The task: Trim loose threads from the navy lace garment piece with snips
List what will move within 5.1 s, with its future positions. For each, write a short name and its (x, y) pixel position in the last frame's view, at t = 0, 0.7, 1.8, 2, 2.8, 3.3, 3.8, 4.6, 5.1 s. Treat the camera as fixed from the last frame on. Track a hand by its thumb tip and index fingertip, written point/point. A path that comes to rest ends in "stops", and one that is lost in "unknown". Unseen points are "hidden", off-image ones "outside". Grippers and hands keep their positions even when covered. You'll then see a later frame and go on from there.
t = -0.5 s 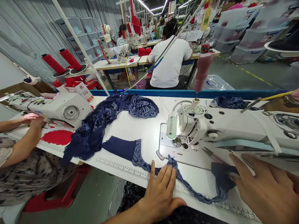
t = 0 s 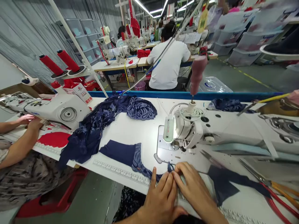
navy lace garment piece: (170, 169) (173, 165) (175, 166) (174, 165) (175, 167) (176, 172) (177, 172) (179, 182) (166, 172)
left hand: (190, 216)/(178, 181) (187, 205)/(177, 173) (183, 202)/(178, 173) (183, 201)/(178, 174) (182, 200)/(179, 174) (169, 168)/(170, 169) (176, 171)/(174, 177) (183, 186)/(174, 183) (166, 171)/(163, 172)
right hand: (177, 172)/(177, 175) (184, 181)/(176, 172) (183, 182)/(177, 169) (183, 182)/(176, 168) (183, 178)/(175, 167) (187, 178)/(179, 167) (179, 171)/(179, 160) (179, 180)/(177, 160) (165, 167)/(167, 163)

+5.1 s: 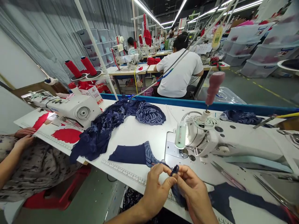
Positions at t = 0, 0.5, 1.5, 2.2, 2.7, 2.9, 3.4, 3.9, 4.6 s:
navy lace garment piece: (176, 177) (173, 187) (177, 205) (163, 186) (167, 193) (171, 196) (171, 197) (165, 182) (170, 184)
pink thread snips: (229, 176) (229, 176) (229, 176) (210, 184) (196, 190) (187, 185) (185, 184) (232, 172) (244, 176)
left hand: (175, 176)/(172, 177) (170, 176)/(169, 179) (169, 182)/(171, 183) (168, 176)/(169, 175) (169, 174)/(171, 175) (170, 173)/(172, 174) (171, 173)/(172, 175) (171, 168)/(167, 170) (173, 171)/(170, 174)
right hand: (175, 171)/(176, 169) (178, 175)/(178, 161) (178, 180)/(179, 185) unknown

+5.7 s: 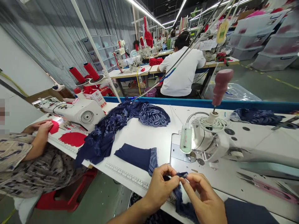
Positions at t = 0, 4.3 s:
left hand: (178, 178)/(176, 180) (181, 165)/(182, 165)

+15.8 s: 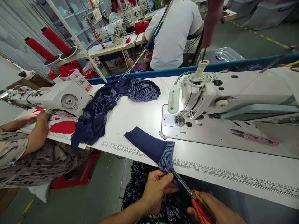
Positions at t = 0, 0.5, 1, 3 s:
navy lace garment piece: (167, 164) (170, 166) (163, 161) (153, 145)
left hand: (174, 172)/(177, 175) (177, 174)/(180, 177) (164, 161)/(168, 160) (165, 146)/(165, 148)

